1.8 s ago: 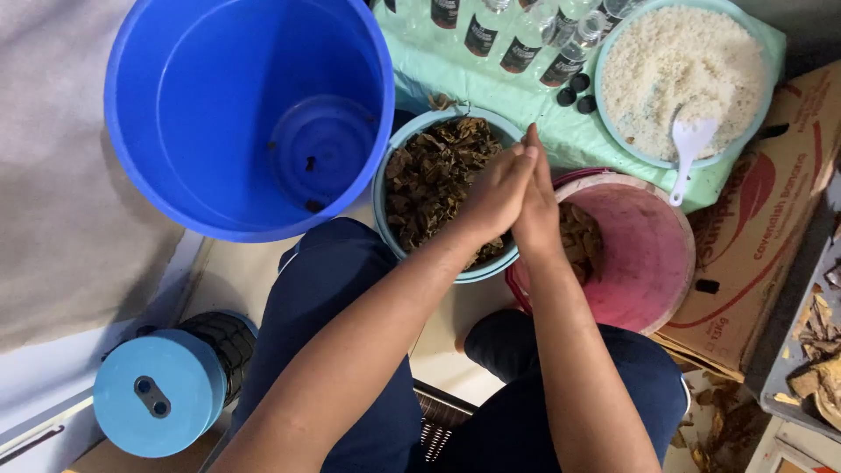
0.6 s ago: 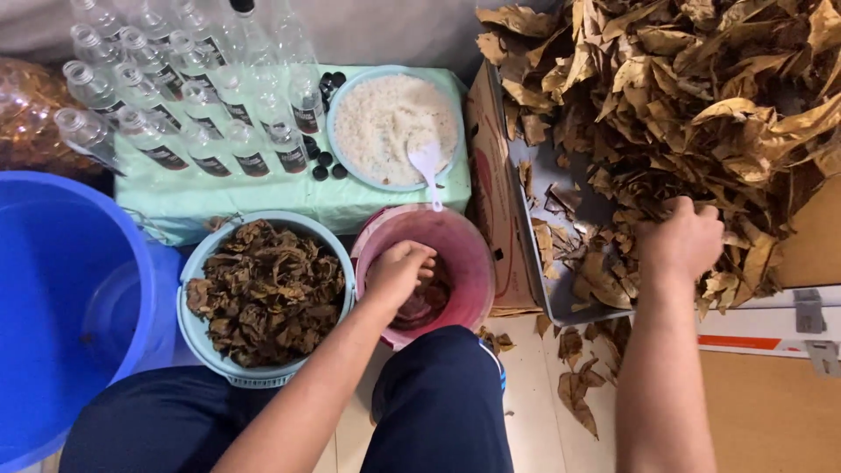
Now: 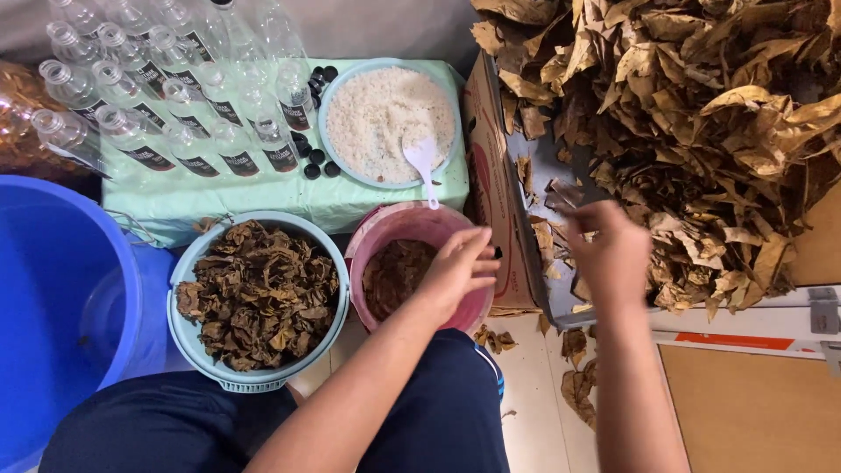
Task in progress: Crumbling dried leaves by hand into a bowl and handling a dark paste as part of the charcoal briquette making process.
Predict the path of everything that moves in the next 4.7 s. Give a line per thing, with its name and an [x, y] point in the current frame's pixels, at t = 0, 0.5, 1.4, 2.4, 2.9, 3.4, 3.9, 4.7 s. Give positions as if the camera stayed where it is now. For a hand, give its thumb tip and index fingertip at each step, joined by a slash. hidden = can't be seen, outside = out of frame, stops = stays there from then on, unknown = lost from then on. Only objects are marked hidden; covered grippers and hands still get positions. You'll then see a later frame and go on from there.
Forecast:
handful of dried brown leaves: hidden hidden [466, 266] [245, 261] [255, 253] hidden hidden [245, 226]
left hand: [485, 231]/[488, 234] [463, 240]/[463, 223] [461, 237]/[468, 250] [192, 216]/[234, 243] [264, 228]/[222, 209] [230, 236]/[248, 195] [227, 218]/[210, 184] [243, 213]/[203, 166]
right hand: [577, 223]/[580, 213] [635, 193]/[646, 185] [644, 196]/[639, 187] [238, 235]/[225, 235] [237, 244]/[210, 246] [226, 235]/[202, 223] [303, 223]/[260, 219] [254, 228]/[229, 205]

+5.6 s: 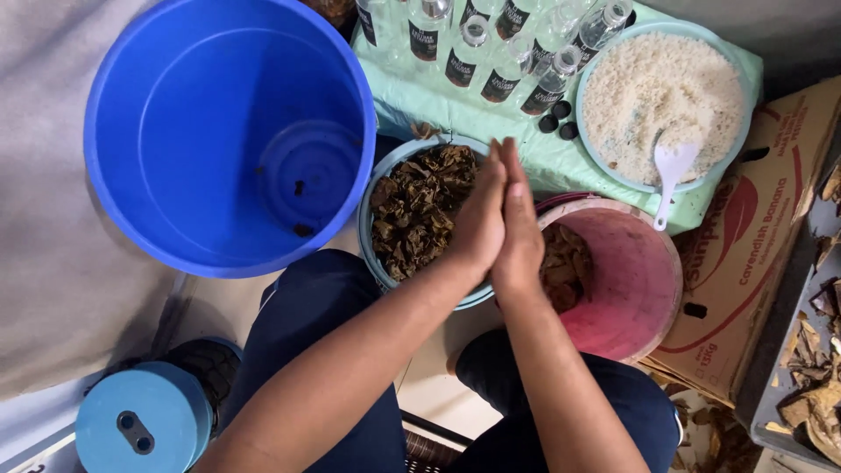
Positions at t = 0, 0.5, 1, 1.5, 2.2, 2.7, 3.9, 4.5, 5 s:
handful of dried brown leaves: hidden hidden hidden hidden hidden [812, 380] [787, 341] [613, 202] [494, 211]
left hand: [500, 167]/[498, 150] [463, 168]/[459, 163] [557, 227]/[562, 221] [715, 303]/[715, 300] [749, 335]/[747, 335] [828, 314]/[825, 332] [749, 313]/[748, 321] [585, 186]/[561, 204] [487, 169]/[471, 197]
right hand: [523, 183]/[510, 139] [495, 212]/[503, 194] [734, 278]/[742, 272] outside outside [785, 385]/[798, 383] [840, 391]/outside [555, 252]/[559, 239] [499, 212]/[527, 163]

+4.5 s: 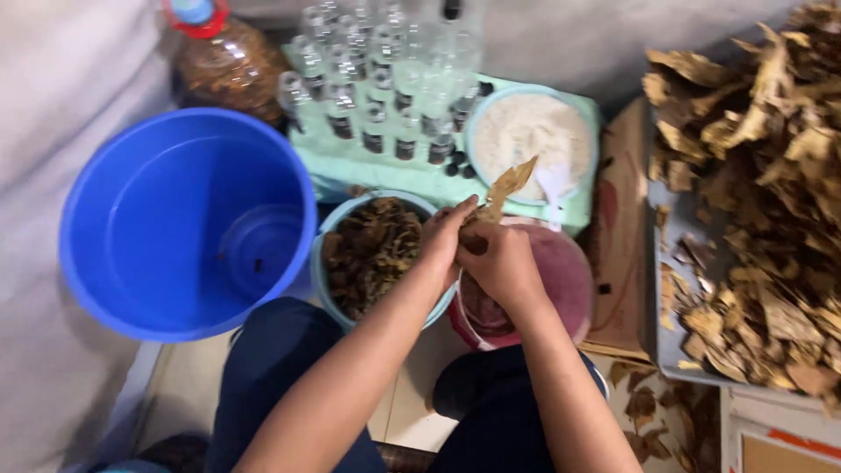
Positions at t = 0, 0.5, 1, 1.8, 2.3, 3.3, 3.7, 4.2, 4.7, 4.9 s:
handful of dried brown leaves: [494, 204] [407, 229] [408, 233] [410, 239] hidden hidden hidden hidden hidden hidden
left hand: [473, 197]/[463, 215] [396, 200]/[391, 225] [386, 210]/[405, 222] [399, 227]/[389, 195] [384, 198]/[388, 185] [385, 219]/[389, 206] [352, 194]/[366, 185] [343, 186]/[367, 178] [385, 204]/[398, 205] [360, 204]/[368, 197]
right hand: [459, 250]/[461, 240] [407, 227]/[418, 186] [394, 231]/[386, 201] [422, 231]/[420, 212] [404, 223]/[406, 209] [425, 205]/[423, 176] [383, 224]/[368, 199] [379, 234]/[377, 209] [380, 231]/[371, 204] [381, 237]/[374, 216]

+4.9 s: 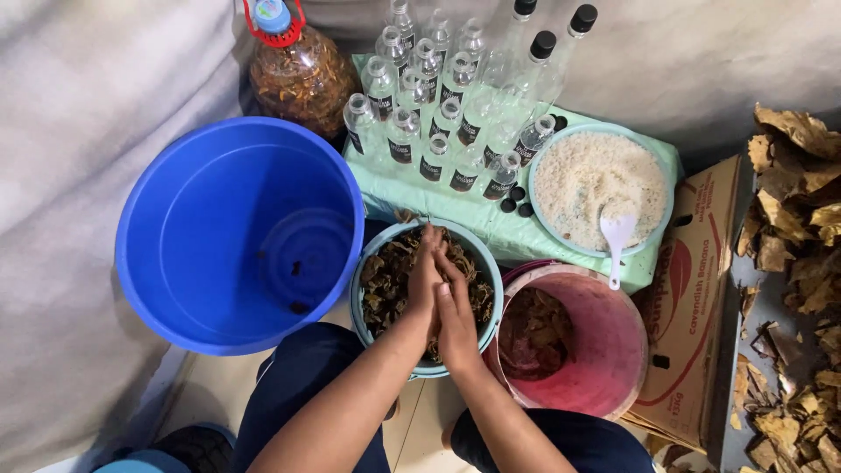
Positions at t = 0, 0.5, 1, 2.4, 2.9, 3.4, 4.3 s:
handful of dried brown leaves: hidden hidden hidden hidden outside [719, 375] [709, 378]
left hand: [428, 239]/[433, 227] [451, 253]/[471, 249] [448, 266]/[454, 264] [685, 361]/[691, 365] [777, 354]/[739, 343] [714, 339]/[716, 347] [720, 346]/[726, 375]
right hand: [448, 280]/[440, 252] [477, 274]/[458, 312] [449, 291]/[451, 274] outside outside [722, 390]/[731, 384] outside

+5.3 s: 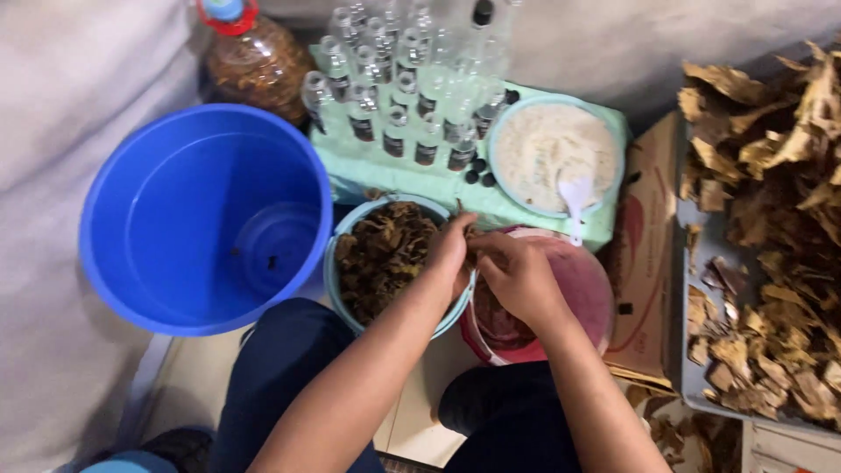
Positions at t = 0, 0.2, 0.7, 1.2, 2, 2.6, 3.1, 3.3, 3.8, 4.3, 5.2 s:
handful of dried brown leaves: [472, 244] [415, 243] [418, 226] [420, 229] [424, 233] hidden hidden hidden hidden hidden hidden
left hand: [475, 211]/[472, 226] [393, 186]/[408, 217] [422, 241]/[428, 213] [398, 210]/[423, 197] [403, 218]/[433, 214] [424, 217]/[446, 224] [415, 221]/[438, 231] [403, 202]/[419, 217] [443, 223]/[439, 195] [453, 219]/[455, 194] [411, 189]/[413, 188]
right hand: [484, 260]/[471, 246] [441, 236]/[431, 223] [430, 226]/[418, 196] [433, 224]/[419, 193] [428, 235]/[444, 188] [420, 231]/[422, 193] [413, 224]/[410, 200] [409, 230]/[400, 207] [457, 225]/[459, 185] [467, 212]/[458, 179] [436, 211]/[428, 191]

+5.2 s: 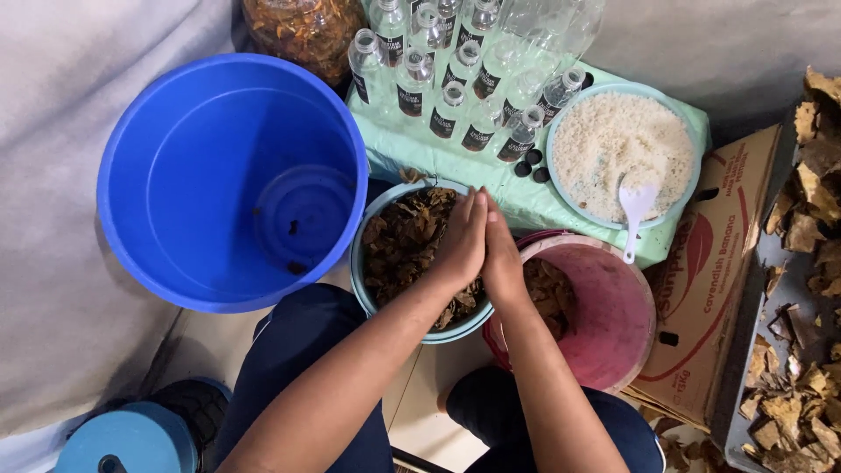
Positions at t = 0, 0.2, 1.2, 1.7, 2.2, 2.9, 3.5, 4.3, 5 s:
left hand: [470, 185]/[466, 181] [466, 170]/[460, 173] [448, 248]/[445, 235] [452, 260]/[449, 258] [499, 280]/[497, 278] [646, 302]/[606, 283] [577, 285]/[572, 303] [591, 319]/[590, 336] [507, 218]/[502, 229]
right hand: [495, 215]/[486, 189] [488, 207]/[473, 190] [461, 264]/[461, 240] [555, 258]/[558, 256] [766, 323]/[798, 321] [644, 330]/[638, 315] [757, 428]/[796, 429] [824, 436]/[831, 422] [499, 256]/[496, 254]

